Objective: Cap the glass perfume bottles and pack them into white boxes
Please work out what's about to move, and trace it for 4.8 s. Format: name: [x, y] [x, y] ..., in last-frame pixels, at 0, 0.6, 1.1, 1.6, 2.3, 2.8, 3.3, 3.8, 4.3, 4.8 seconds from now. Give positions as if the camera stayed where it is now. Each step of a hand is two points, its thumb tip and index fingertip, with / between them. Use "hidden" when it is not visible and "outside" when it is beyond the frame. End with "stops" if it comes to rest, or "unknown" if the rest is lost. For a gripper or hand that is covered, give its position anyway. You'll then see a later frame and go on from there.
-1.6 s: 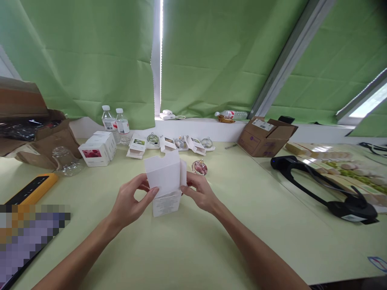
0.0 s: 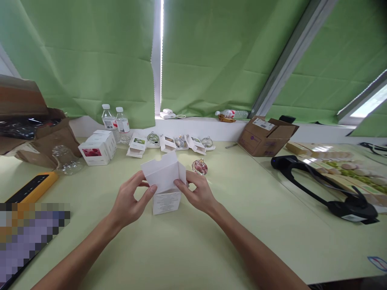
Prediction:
white perfume box: [166, 202] [165, 201] [163, 203] [160, 201] [158, 201] [160, 201] [162, 199] [164, 194] [161, 190] [159, 191]
white cardboard box liner: [164, 174] [162, 171] [157, 170] [154, 167] [157, 173] [161, 175] [161, 176] [164, 176] hidden hidden
left hand: [153, 186]/[157, 175] [150, 184]/[150, 168] [148, 182]/[151, 170] [145, 178]/[149, 169] [146, 177]/[150, 168] [151, 182]/[151, 168] [153, 184]/[157, 174] [156, 186]/[157, 186] [159, 191]/[161, 182] [155, 183]/[156, 169]
right hand: [178, 182]/[174, 182] [176, 184]/[170, 179] [175, 187]/[170, 178] [180, 187]/[173, 174] [174, 189]/[171, 182] [173, 191]/[170, 178] [176, 189]/[176, 167] [178, 185]/[176, 178] [176, 186]/[170, 183] [175, 187]/[170, 172]

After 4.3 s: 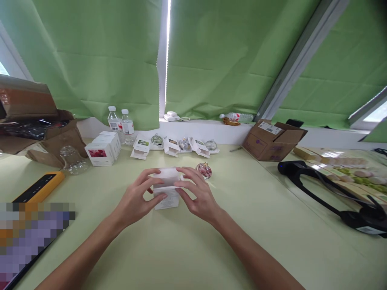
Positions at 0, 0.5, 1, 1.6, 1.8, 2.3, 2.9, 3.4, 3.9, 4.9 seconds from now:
white perfume box: [166, 193] [164, 195] [148, 185] [150, 183] [148, 175] [140, 181] stops
round glass perfume bottle with red pattern: [204, 171] [204, 171] [204, 171] [196, 174] [189, 178] [176, 187] [174, 191] [174, 191] [174, 192] [169, 187]
gold perfume cap: hidden hidden hidden hidden [206, 168] [206, 168] hidden hidden [197, 176] [193, 182]
gold spray pump with dip tube: hidden hidden hidden hidden hidden [201, 170] hidden hidden hidden [187, 183]
left hand: [163, 194]/[166, 186] [159, 186]/[160, 172] [143, 176]/[135, 165] [156, 186]/[151, 172] [153, 189]/[156, 181] [168, 198]/[169, 178] [168, 197]/[171, 189] [169, 197]/[171, 188] [169, 197]/[172, 189] [167, 193]/[167, 187]
right hand: [181, 190]/[175, 187] [180, 191]/[175, 176] [205, 172]/[210, 163] [199, 175]/[200, 179] [193, 180]/[194, 183] [182, 190]/[179, 187] [198, 176]/[201, 163] [202, 176]/[198, 167] [199, 177]/[193, 174] [192, 189]/[191, 194]

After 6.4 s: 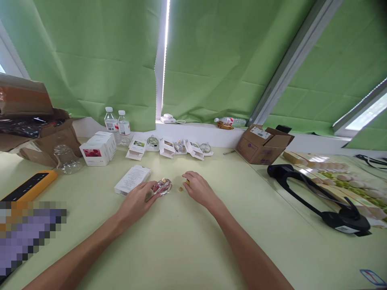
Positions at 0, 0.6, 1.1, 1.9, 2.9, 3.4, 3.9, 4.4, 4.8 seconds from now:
gold spray pump with dip tube: [181, 189] [180, 188] [179, 189] [175, 183] [169, 183] stops
left hand: [159, 194]/[160, 187] [158, 193]/[161, 187] [158, 193]/[162, 188] [160, 195]/[163, 188] [162, 196]/[165, 191] stops
right hand: [187, 184]/[182, 178] [182, 186]/[179, 184] [182, 191]/[183, 196] [177, 184]/[172, 184] [174, 186]/[168, 184] stops

